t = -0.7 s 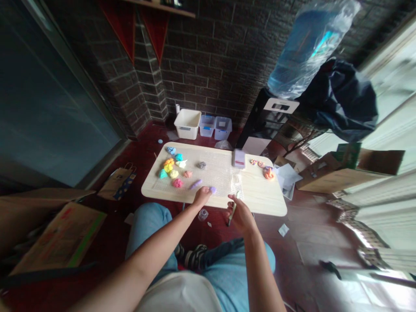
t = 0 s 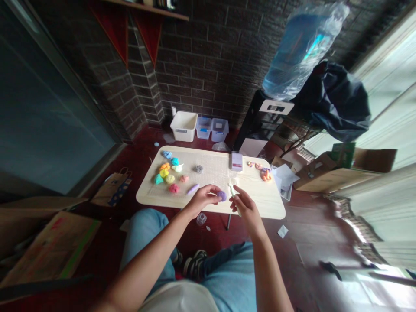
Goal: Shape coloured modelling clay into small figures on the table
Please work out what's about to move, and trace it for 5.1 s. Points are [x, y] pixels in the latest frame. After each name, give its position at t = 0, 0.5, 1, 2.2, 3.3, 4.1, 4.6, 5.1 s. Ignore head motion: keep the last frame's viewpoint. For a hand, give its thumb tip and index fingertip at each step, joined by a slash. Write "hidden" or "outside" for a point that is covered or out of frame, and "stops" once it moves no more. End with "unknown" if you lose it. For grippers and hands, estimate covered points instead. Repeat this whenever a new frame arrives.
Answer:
pale green clay roll: [233, 192] [226, 193] [225, 193] [223, 194] [222, 194] [229, 198] [228, 194] [229, 187]
left hand: [222, 197]/[221, 193] [220, 199]/[221, 185] [219, 202]/[222, 189] [222, 208]/[224, 194] [216, 201]/[220, 188] [224, 200]/[225, 188] [223, 199]/[222, 187] [224, 195]/[215, 184]
right hand: [234, 195]/[232, 190] [229, 199]/[225, 192] [229, 200]/[226, 193] [227, 206]/[224, 192] [232, 211]/[231, 206] [226, 212]/[230, 198] [224, 214]/[231, 198] [224, 206]/[237, 193]

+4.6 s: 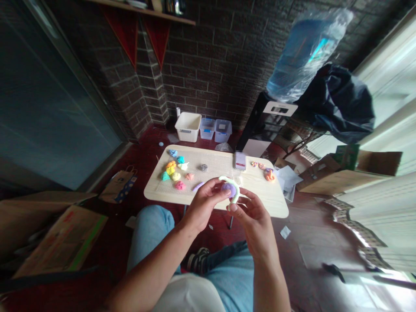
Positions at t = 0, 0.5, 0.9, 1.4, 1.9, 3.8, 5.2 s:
pale green clay roll: [237, 186] [237, 180] [237, 181] [236, 185] [243, 180] [221, 181] [231, 203]
round purple clay piece: [229, 190] [230, 185] [231, 187] [227, 190] [215, 191] hidden [210, 191]
left hand: [232, 190]/[230, 180] [233, 187]/[224, 178] [234, 189]/[224, 180] [229, 193]/[222, 173] [220, 186]/[219, 183] unknown
right hand: [233, 204]/[238, 191] [233, 197]/[244, 186] [233, 196]/[241, 186] [240, 198]/[237, 190] [245, 190]/[247, 185] [242, 169]/[231, 154] [250, 175]/[237, 151]

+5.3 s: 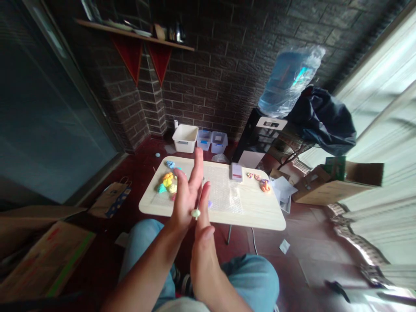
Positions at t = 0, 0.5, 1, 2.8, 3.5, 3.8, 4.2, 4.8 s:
pale green clay roll: [196, 213] [195, 219] [200, 223] [212, 214] [209, 209] [195, 201] [198, 188] [217, 219]
left hand: [174, 168]/[203, 149] [177, 179]/[205, 158] [182, 182]/[211, 159] [200, 186]/[222, 166] [191, 183]/[210, 170] [175, 176]/[195, 162] [197, 191]/[205, 182] [192, 199]/[219, 180]
right hand: [210, 222]/[204, 187] [214, 211]/[210, 179] [222, 211]/[219, 176] [236, 193]/[236, 164] [256, 174]/[237, 164] [216, 205]/[215, 202] [216, 205]/[219, 203] [226, 207]/[222, 175]

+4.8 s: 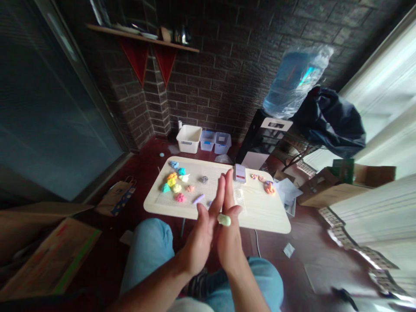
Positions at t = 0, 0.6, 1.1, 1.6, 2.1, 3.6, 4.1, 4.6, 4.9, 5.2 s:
pale green clay roll: [224, 220] [208, 230] [234, 235] [237, 241] [231, 241] [225, 227] [225, 227] [223, 220] [234, 216] [219, 206]
left hand: [199, 200]/[225, 181] [185, 181]/[219, 162] [199, 211]/[236, 186] [206, 227]/[246, 209] [213, 223]/[242, 199] [209, 199]/[226, 181] [210, 198]/[230, 181] [208, 194]/[230, 180] [226, 219]/[238, 200] [223, 205]/[231, 192]
right hand: [233, 209]/[229, 177] [212, 238]/[218, 190] [250, 205]/[238, 164] [263, 193]/[248, 158] [259, 202]/[241, 164] unknown

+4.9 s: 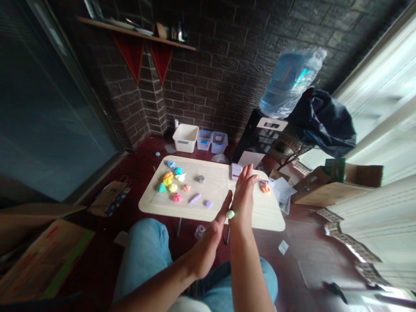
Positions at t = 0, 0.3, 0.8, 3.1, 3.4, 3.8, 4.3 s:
pale green clay roll: [230, 215] [215, 205] [201, 200] [210, 193] [201, 201] [198, 198] [201, 206]
left hand: [222, 218]/[234, 198] [219, 204]/[228, 191] [195, 178]/[210, 167] [205, 187]/[220, 181] [198, 184]/[213, 181] [195, 183]/[211, 178] [186, 180]/[200, 184]
right hand: [256, 174]/[249, 163] [253, 177]/[238, 166] [214, 197]/[213, 178] unknown

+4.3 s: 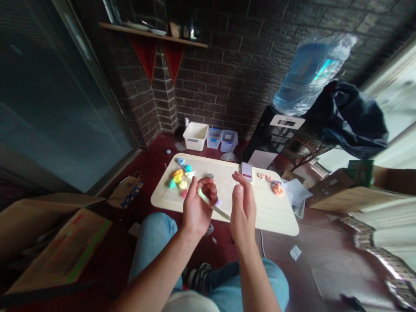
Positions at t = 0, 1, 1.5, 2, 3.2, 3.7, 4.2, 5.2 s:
pale green clay roll: [212, 205] [226, 214] [225, 216] [224, 209] [210, 191] [227, 203] [228, 197] [230, 224]
left hand: [198, 177]/[212, 182] [216, 182]/[221, 169] [204, 179]/[221, 165] [211, 178]/[232, 165] [206, 184]/[220, 181] [223, 197]/[238, 185] [211, 185]/[230, 177] [211, 188]/[230, 177]
right hand: [238, 187]/[232, 176] [241, 189]/[251, 168] [248, 196]/[255, 166] [249, 185]/[254, 161] [221, 200]/[224, 191] [245, 185]/[237, 169] [245, 180]/[240, 161] [247, 190]/[244, 166]

